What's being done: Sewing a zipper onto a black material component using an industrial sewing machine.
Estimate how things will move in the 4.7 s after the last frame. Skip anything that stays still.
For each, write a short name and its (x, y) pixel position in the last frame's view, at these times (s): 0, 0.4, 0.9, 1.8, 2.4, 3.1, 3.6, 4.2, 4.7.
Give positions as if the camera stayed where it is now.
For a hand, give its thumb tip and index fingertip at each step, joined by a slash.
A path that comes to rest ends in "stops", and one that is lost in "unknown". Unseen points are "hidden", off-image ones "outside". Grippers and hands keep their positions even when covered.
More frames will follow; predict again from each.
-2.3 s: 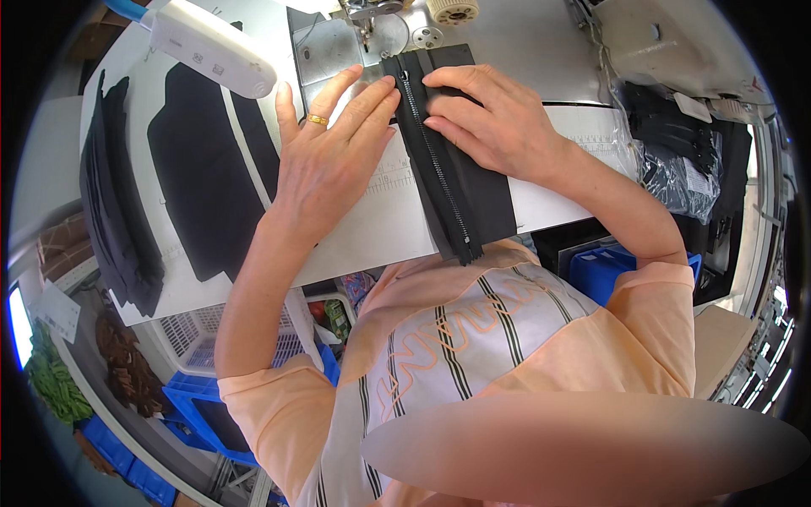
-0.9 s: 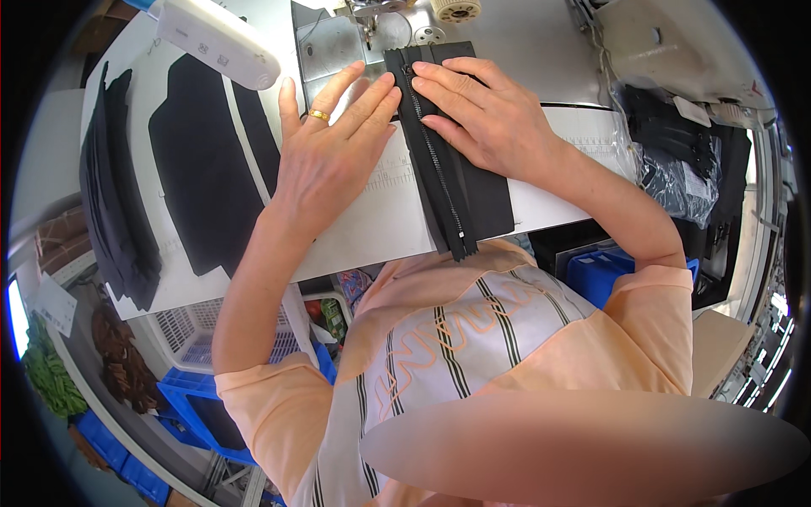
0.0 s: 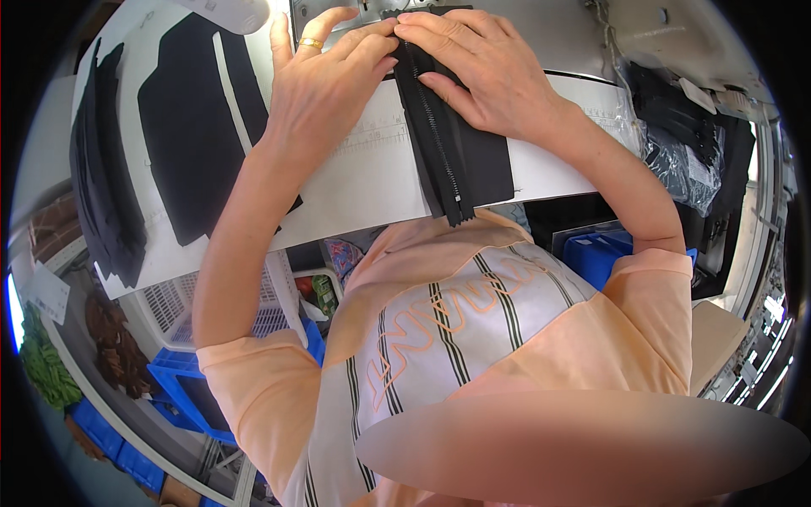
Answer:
black zipper with fabric strip: (451, 120) (452, 120) (451, 121) (450, 113) (520, 137) (521, 136) (521, 136) (518, 138) (500, 134)
black fabric panel with slot: (203, 127) (203, 127) (203, 127) (195, 120) (316, 157) (398, 188) (260, 256) (357, 186) (337, 130)
left hand: (385, 60)/(387, 40) (386, 60)/(385, 47) (377, 64)/(379, 48) (247, 175)/(227, 148) (350, 264)/(356, 243) (387, 310)/(418, 281) (233, 389)/(201, 355) (382, 300)/(389, 281) (376, 238)/(385, 206)
right hand: (431, 81)/(417, 40) (427, 81)/(406, 37) (428, 98)/(419, 59) (436, 86)/(420, 51) (513, 114)/(510, 80) unknown

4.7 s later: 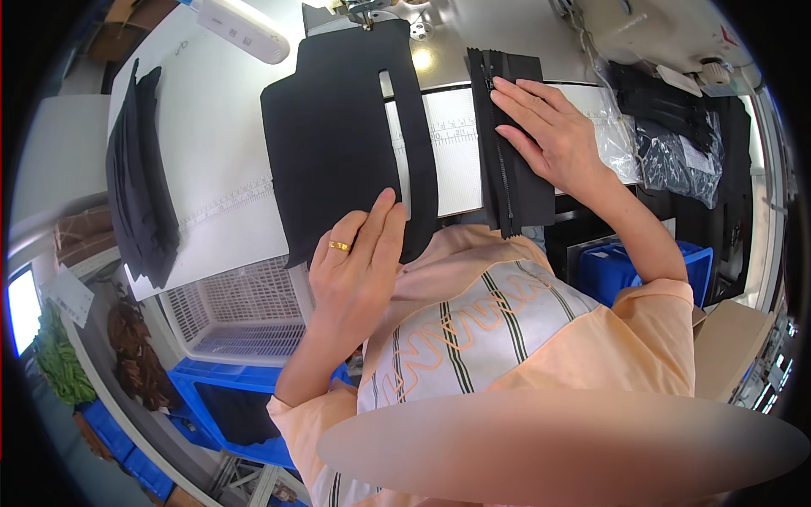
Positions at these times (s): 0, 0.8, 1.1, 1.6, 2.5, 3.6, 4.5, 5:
black zipper with fabric strip: (493, 142) (463, 139) (474, 125) (478, 123) (475, 123) (465, 157) (468, 168) (467, 166)
black fabric panel with slot: (348, 146) (347, 148) (353, 122) (348, 133) (360, 122) (362, 145) (368, 163) (367, 162)
left hand: (385, 239)/(391, 209) (370, 255)/(362, 207) (428, 220)/(431, 168) (449, 116)/(438, 71) (436, 242)/(430, 156) (393, 253)/(413, 207) (403, 254)/(419, 226) (406, 255)/(420, 226)

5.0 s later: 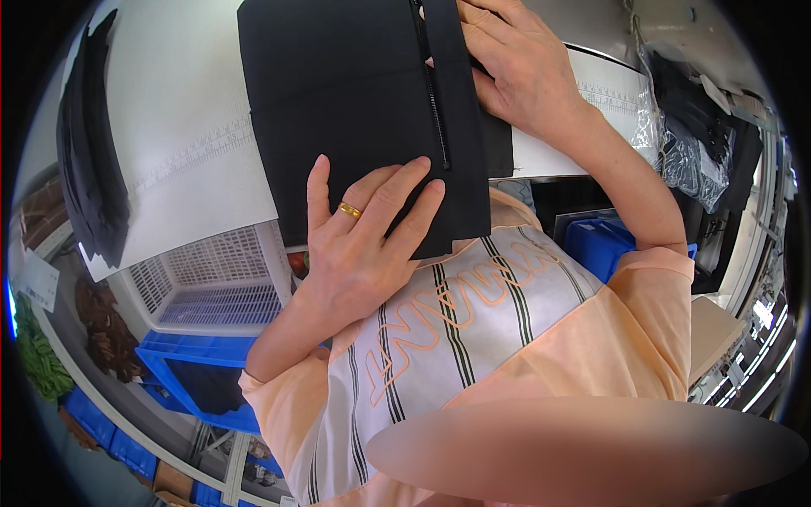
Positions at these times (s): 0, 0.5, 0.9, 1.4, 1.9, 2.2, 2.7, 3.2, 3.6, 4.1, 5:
left hand: (405, 225)/(425, 192) (408, 231)/(426, 192) (411, 233)/(424, 189) (400, 255)/(435, 193) (409, 145)/(422, 82) (389, 22)/outside (393, 26)/outside (403, 35)/outside (404, 37)/outside (404, 38)/outside (410, 44)/outside
right hand: (458, 60)/(439, 17) (462, 65)/(447, 23) (459, 68)/(442, 24) (457, 68)/(442, 31) (456, 67)/(442, 31) (454, 66)/(443, 30) (454, 67)/(442, 31) (467, 74)/(447, 22) (468, 75)/(451, 27) (467, 79)/(448, 28) (458, 80)/(437, 27)

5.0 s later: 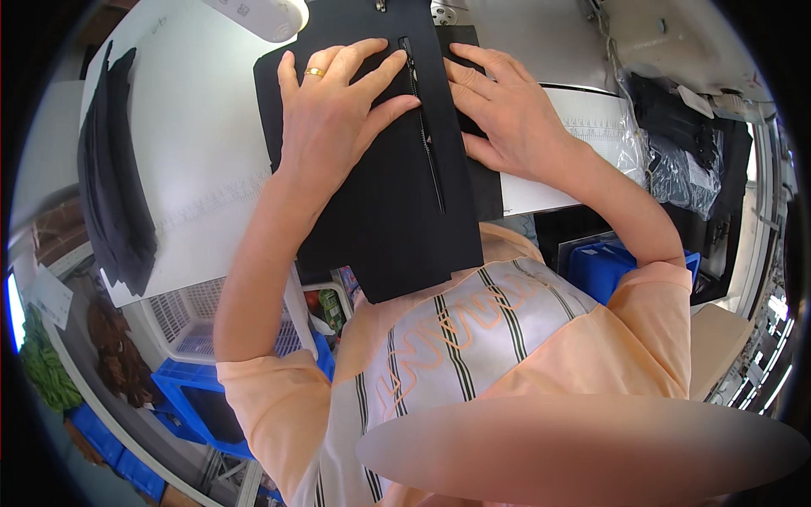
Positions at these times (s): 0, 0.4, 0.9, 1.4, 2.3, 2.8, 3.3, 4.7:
black zipper with fabric strip: (479, 171) (472, 155) (469, 145) (470, 144) (460, 102) (462, 103) (459, 100) (466, 116)
black fabric panel with slot: (375, 150) (367, 132) (367, 122) (367, 122) (366, 118) (367, 117) (364, 118) (368, 123)
left hand: (408, 99)/(398, 57) (400, 83)/(393, 42) (397, 75)/(389, 34) (397, 75)/(389, 34) stops
right hand: (454, 128)/(431, 82) (446, 113)/(426, 63) (441, 103)/(420, 55) (441, 103)/(420, 53) unknown

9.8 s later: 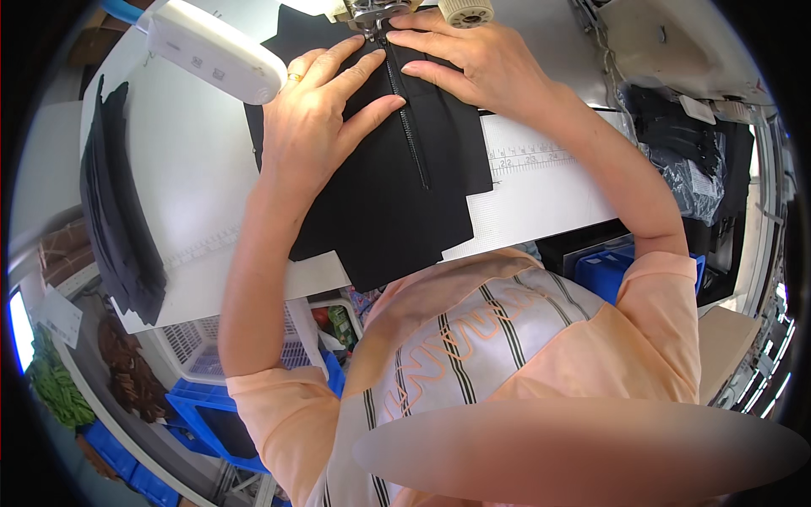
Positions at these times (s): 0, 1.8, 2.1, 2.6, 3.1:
black zipper with fabric strip: (457, 115) (456, 109) (452, 107) (457, 104) (426, 156)
black fabric panel with slot: (365, 137) (363, 135) (358, 133) (348, 126) (343, 110)
left hand: (393, 101)/(375, 56) (395, 105)/(378, 64) (392, 101)/(376, 62) (430, 265)/(406, 164) (381, 148)/(367, 138)
right hand: (411, 70)/(406, 34) (438, 58)/(402, 27) (439, 57)/(398, 28) (472, 202)/(450, 188) (451, 202)/(429, 191)

